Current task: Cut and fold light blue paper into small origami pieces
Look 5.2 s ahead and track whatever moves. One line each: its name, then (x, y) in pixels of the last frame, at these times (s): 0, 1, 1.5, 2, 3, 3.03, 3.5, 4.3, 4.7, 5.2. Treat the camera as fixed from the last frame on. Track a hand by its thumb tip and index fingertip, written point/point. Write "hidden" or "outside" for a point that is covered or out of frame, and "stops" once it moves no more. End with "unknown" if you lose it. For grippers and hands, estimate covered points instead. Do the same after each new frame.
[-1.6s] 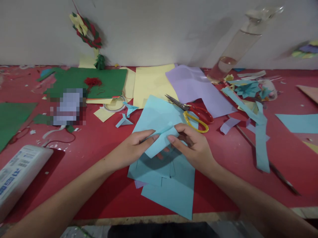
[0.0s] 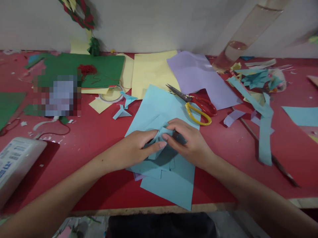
left hand: (167, 143)/(156, 149) (165, 136)/(149, 146) (162, 136)/(152, 147) (162, 136)/(147, 145) (164, 138)/(149, 147) (164, 138)/(149, 147) (164, 140)/(150, 148) stops

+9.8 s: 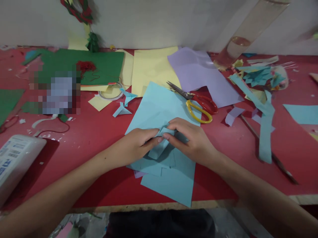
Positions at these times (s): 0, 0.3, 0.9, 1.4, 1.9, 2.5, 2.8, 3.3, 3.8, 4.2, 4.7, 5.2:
small folded light blue paper: (160, 141) (159, 141) (159, 142) (160, 141) (161, 138) (166, 133) (167, 130) (170, 133) (170, 130) (171, 133) (171, 130) (165, 129)
left hand: (162, 138)/(150, 145) (162, 138)/(149, 145) (162, 139)/(150, 145) (162, 139)/(150, 145) (164, 136)/(150, 144) (167, 138)/(167, 141) (165, 138)/(175, 122) (164, 139)/(165, 140) (160, 133)/(172, 119) (162, 132)/(174, 121) (165, 135)/(171, 119) (158, 125)/(159, 116)
right hand: (165, 135)/(169, 137) (164, 135)/(169, 137) (165, 135)/(169, 136) (165, 135)/(169, 136) (168, 129)/(171, 131) (174, 125)/(177, 128) (177, 129)/(178, 132) (178, 137)/(178, 137) (182, 124)/(183, 122) (183, 119)/(184, 119) (179, 121)/(183, 106) (170, 132)/(168, 121)

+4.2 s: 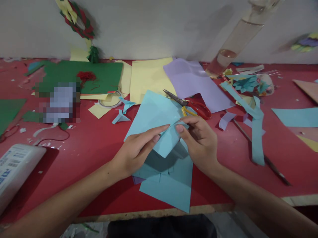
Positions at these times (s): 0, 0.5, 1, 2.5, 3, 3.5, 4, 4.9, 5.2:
small folded light blue paper: (167, 139) (167, 136) (161, 135) (164, 138) (165, 139) (165, 140) stops
left hand: (159, 139)/(170, 128) (162, 141)/(167, 126) (155, 132)/(155, 123) (160, 138)/(164, 136) (162, 141)/(165, 137) (160, 142)/(164, 141) (159, 142)/(165, 142) (158, 142)/(165, 142) (157, 147)/(167, 147)
right hand: (177, 126)/(179, 126) (175, 127)/(178, 114) (166, 138)/(164, 128) (169, 133)/(165, 130) (170, 133)/(165, 131) (170, 134)/(165, 131) (170, 134)/(165, 132) (170, 134)/(164, 132) (170, 135)/(163, 134)

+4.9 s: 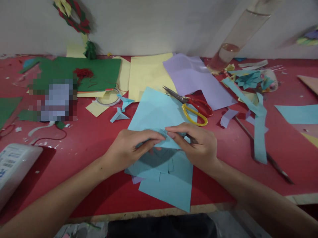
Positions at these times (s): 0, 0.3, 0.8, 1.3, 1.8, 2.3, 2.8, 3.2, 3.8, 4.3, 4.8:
left hand: (157, 140)/(164, 141) (156, 145)/(167, 146) (160, 146)/(168, 147) (160, 147)/(168, 148) (161, 148)/(167, 148) (159, 151)/(168, 148) (159, 151)/(168, 148) (160, 151)/(168, 148) (159, 150)/(168, 148) (162, 150)/(170, 148) (162, 149)/(169, 144)
right hand: (170, 132)/(164, 130) (169, 134)/(162, 132) (169, 133)/(162, 132) (167, 134)/(162, 134) (167, 135)/(160, 135) (168, 137)/(160, 137) (168, 137)/(160, 137) (167, 137)/(160, 136) (168, 136)/(161, 137) (169, 136)/(160, 137) (170, 135)/(161, 134)

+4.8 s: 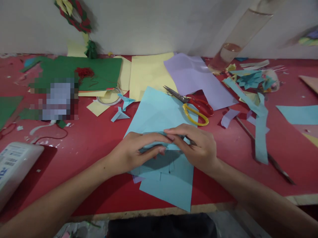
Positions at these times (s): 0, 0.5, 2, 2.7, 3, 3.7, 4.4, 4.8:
left hand: (163, 148)/(170, 144) (160, 137)/(161, 125) (159, 138)/(166, 132) (161, 140)/(167, 133) (160, 141)/(166, 134) (159, 141)/(165, 134) (158, 144)/(160, 140) (159, 145)/(161, 141)
right hand: (171, 134)/(162, 134) (172, 131)/(167, 130) (172, 132)/(167, 129) (171, 133)/(166, 131) (171, 133)/(165, 131) (169, 134)/(163, 133) (166, 137)/(159, 135) (166, 137)/(159, 135)

